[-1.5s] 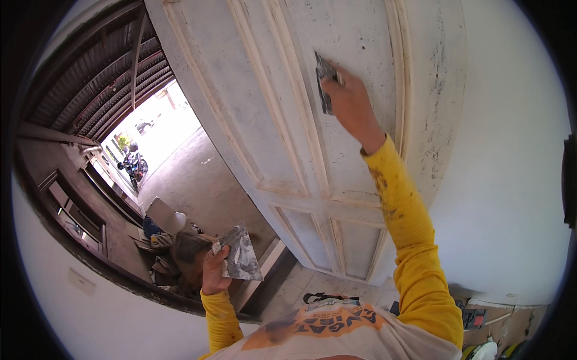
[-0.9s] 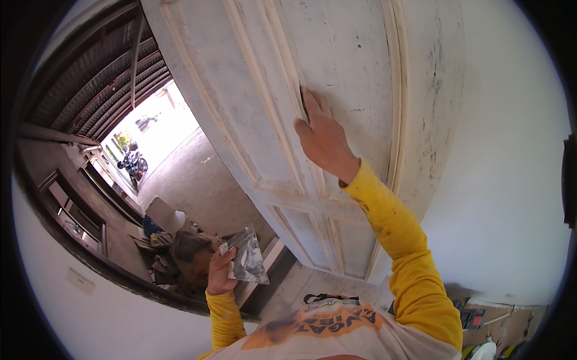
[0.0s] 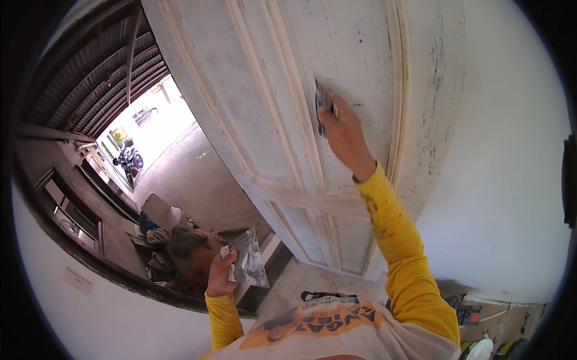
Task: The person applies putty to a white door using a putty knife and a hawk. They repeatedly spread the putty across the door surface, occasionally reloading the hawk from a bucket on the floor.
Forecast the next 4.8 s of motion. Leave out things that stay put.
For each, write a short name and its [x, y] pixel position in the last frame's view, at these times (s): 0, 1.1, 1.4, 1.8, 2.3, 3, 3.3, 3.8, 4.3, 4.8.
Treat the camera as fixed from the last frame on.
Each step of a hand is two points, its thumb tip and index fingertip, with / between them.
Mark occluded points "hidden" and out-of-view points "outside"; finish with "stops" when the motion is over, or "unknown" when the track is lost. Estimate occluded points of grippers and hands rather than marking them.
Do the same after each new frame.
dark metal putty scraper blade: [324, 105] [327, 115] [318, 138] [327, 105] [317, 90] [326, 120] [330, 127] [333, 123] [316, 124] [320, 118]
left hand: [238, 276]/[239, 251] [237, 276]/[238, 251] [234, 254]/[240, 247] [234, 254]/[242, 248] [241, 264]/[245, 252] [242, 267]/[246, 253] [243, 265]/[247, 250] [241, 257]/[249, 251] [244, 269]/[249, 250] [245, 262]/[251, 249]
right hand: [321, 109]/[322, 89] [324, 122]/[326, 104] [319, 141]/[322, 121] [326, 113]/[325, 95] [320, 100]/[318, 82] [326, 133]/[327, 113] [326, 136]/[330, 115] [330, 130]/[333, 113] [310, 133]/[324, 114] [324, 131]/[325, 113]

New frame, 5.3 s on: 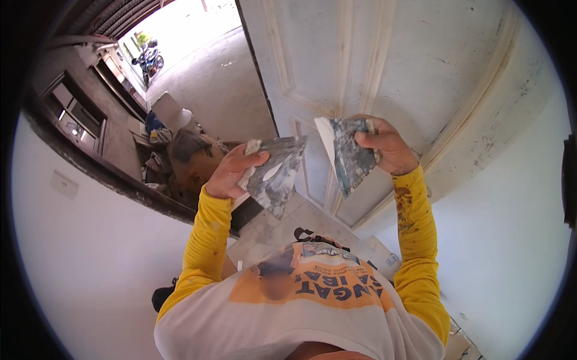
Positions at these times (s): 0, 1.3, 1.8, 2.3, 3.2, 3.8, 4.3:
dark metal putty scraper blade: [348, 151] [319, 172] [366, 133] [384, 65] [395, 71] [393, 53] [382, 82]
putty-smeared silver metal plate: [274, 173] [270, 159] [270, 170] [265, 175] stops
left hand: [266, 182]/[271, 154] [266, 174]/[268, 147] [264, 178]/[267, 159] [250, 195]/[259, 163] [256, 184]/[265, 159] [254, 191]/[263, 163] [255, 183]/[266, 160]
right hand: [359, 135]/[346, 125] [329, 183]/[322, 168] [369, 137]/[374, 125] [379, 78]/[393, 63] [391, 84]/[396, 66] [393, 67]/[398, 50] [372, 97]/[387, 81]

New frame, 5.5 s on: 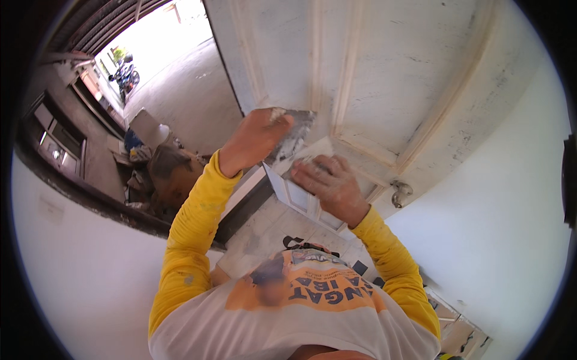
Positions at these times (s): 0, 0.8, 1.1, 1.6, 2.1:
dark metal putty scraper blade: [311, 157] [353, 98] [361, 116] [355, 123] [348, 117]
putty-smeared silver metal plate: [292, 133] [221, 179] [223, 188] [226, 190] [230, 191]
left hand: [289, 117]/[286, 118] [202, 184]/[209, 165] [204, 195]/[211, 176] [206, 197]/[213, 177] [213, 197]/[219, 177]
right hand: [316, 184]/[295, 173] [346, 107]/[358, 90] [355, 124]/[365, 106] [353, 129]/[361, 111] [342, 123]/[354, 104]

